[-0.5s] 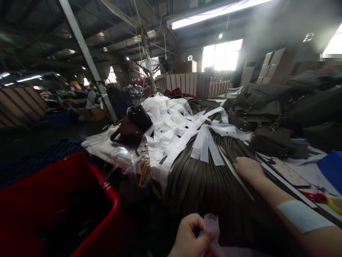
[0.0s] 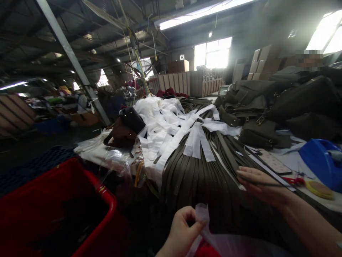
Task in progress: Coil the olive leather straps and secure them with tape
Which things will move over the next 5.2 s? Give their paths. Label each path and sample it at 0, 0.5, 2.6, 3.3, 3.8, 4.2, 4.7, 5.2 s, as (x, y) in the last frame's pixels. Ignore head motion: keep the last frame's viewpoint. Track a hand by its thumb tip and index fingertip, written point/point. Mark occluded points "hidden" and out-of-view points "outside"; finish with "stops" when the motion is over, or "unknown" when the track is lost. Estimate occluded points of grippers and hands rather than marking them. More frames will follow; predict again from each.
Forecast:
translucent plastic sleeve: (208, 232) (245, 243) (228, 222) (233, 230) (240, 216) (272, 228) (271, 206) (272, 214)
olive leather strap: (243, 163) (286, 189) (270, 188) (323, 201) (311, 222) outside outside (333, 199)
left hand: (205, 221)/(199, 227) (221, 223)/(214, 228) (216, 215)/(219, 225) (222, 225)/(224, 231) (232, 209)/(234, 220) (261, 215)/(262, 225) (260, 197)/(260, 208) (260, 206)/(262, 218)

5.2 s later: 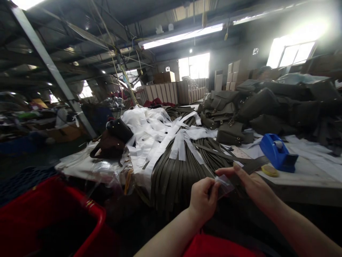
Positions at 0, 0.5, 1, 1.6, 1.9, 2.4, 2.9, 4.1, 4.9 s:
translucent plastic sleeve: (224, 187) (225, 190) (223, 192) (222, 183) (225, 177) (219, 144) (219, 141) (222, 124) (218, 141)
olive leather strap: (251, 168) (254, 165) (249, 164) (234, 160) (239, 149) (227, 112) (225, 120) (223, 120) (219, 138)
left hand: (217, 183)/(220, 192) (217, 187)/(220, 195) (215, 189)/(219, 196) (218, 180)/(221, 186) (219, 172)/(222, 180) (216, 118)/(217, 127) (220, 111)/(221, 120) (228, 73)/(227, 85) (231, 103)/(227, 115)
right hand: (233, 164)/(219, 171) (240, 161)/(228, 164) (237, 163)/(226, 166) (223, 168)/(213, 172) (233, 147)/(223, 151) (228, 91)/(216, 102) (228, 95)/(217, 105) (237, 53)/(235, 51) (224, 100)/(218, 100)

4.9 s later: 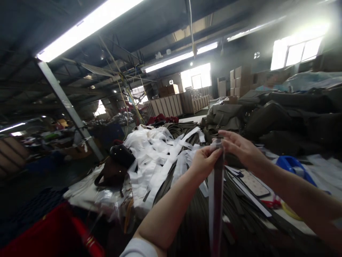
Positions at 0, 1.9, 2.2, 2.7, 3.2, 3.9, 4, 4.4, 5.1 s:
translucent plastic sleeve: (216, 196) (234, 203) (223, 216) (215, 196) (211, 213) (219, 210) (219, 210) (194, 198) (210, 215)
olive leather strap: (217, 193) (234, 203) (224, 215) (215, 196) (211, 213) (220, 210) (220, 210) (194, 198) (211, 215)
left hand: (226, 149)/(225, 157) (220, 216)/(220, 239) (216, 202)/(220, 224) (205, 191)/(206, 193) (203, 191)/(207, 216) (205, 205)/(207, 232) (205, 204)/(208, 233) (183, 180)/(191, 197) (199, 198)/(207, 228)
right hand: (218, 144)/(214, 137) (238, 195)/(242, 208) (228, 218)/(218, 197) (227, 210)/(222, 223) (212, 216)/(205, 209) (227, 211)/(223, 199) (226, 214)/(220, 197) (211, 225)/(204, 224) (222, 219)/(215, 199)

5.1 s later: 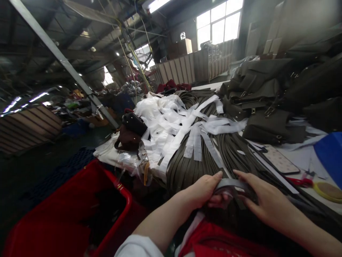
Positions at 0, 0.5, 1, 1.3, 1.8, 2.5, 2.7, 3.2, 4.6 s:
translucent plastic sleeve: (230, 187) (213, 173) (239, 191) (229, 193) (234, 207) (227, 176) (229, 177) (235, 193) (238, 231)
olive leather strap: (231, 187) (213, 173) (240, 191) (229, 193) (234, 207) (227, 176) (229, 177) (235, 193) (238, 233)
white paper strip: (275, 173) (275, 173) (275, 173) (275, 173) (275, 173) (275, 173) (275, 173) (275, 173) (268, 160)
left hand: (220, 171)/(226, 199) (192, 142)/(203, 142) (231, 189)/(223, 204) (225, 180)/(226, 202) (229, 193)/(228, 221) (229, 169)/(232, 171) (228, 174)/(232, 175) (236, 184)/(237, 177) (238, 214)/(242, 217)
right hand: (241, 191)/(234, 172) (228, 233)/(221, 238) (250, 195)/(245, 188) (245, 200)/(238, 190) (263, 204)/(262, 208) (237, 182)/(225, 183) (237, 180)/(232, 183) (238, 195)/(237, 193) (276, 172)/(278, 173)

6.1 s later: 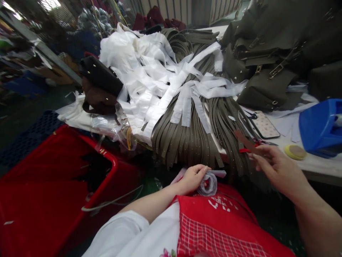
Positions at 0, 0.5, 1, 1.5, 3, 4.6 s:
translucent plastic sleeve: (208, 183) (206, 182) (205, 182) (205, 182) (211, 189) (210, 176)
olive leather strap: (208, 183) (206, 182) (205, 182) (205, 182) (211, 189) (210, 176)
white paper strip: (247, 143) (245, 184) (231, 183) (229, 184) (214, 171) (216, 172)
left hand: (209, 167)/(212, 171) (205, 167)/(209, 170) (205, 167)/(208, 170) (203, 167)/(208, 170) (211, 174)/(210, 181) (218, 164)/(219, 166)
right hand: (252, 157)/(250, 150) (241, 191)/(230, 169) (226, 181)/(223, 179) (221, 183)/(217, 182) (209, 169)/(207, 175) (223, 177)/(212, 166)

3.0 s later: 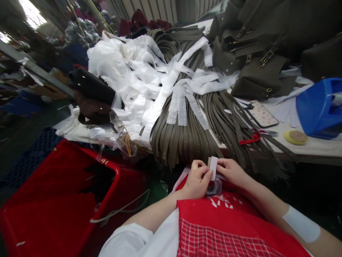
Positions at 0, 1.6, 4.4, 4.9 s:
translucent plastic sleeve: (214, 186) (211, 173) (225, 161) (226, 162)
olive leather strap: (214, 186) (211, 173) (225, 161) (226, 162)
white paper strip: (213, 168) (216, 168) (220, 164) (221, 164)
left hand: (212, 171)/(212, 178) (217, 161)/(219, 162) (223, 161)/(220, 156) (224, 161)/(221, 157)
right hand: (209, 166)/(209, 172) (224, 172)/(212, 163) outside/(339, 117) outside

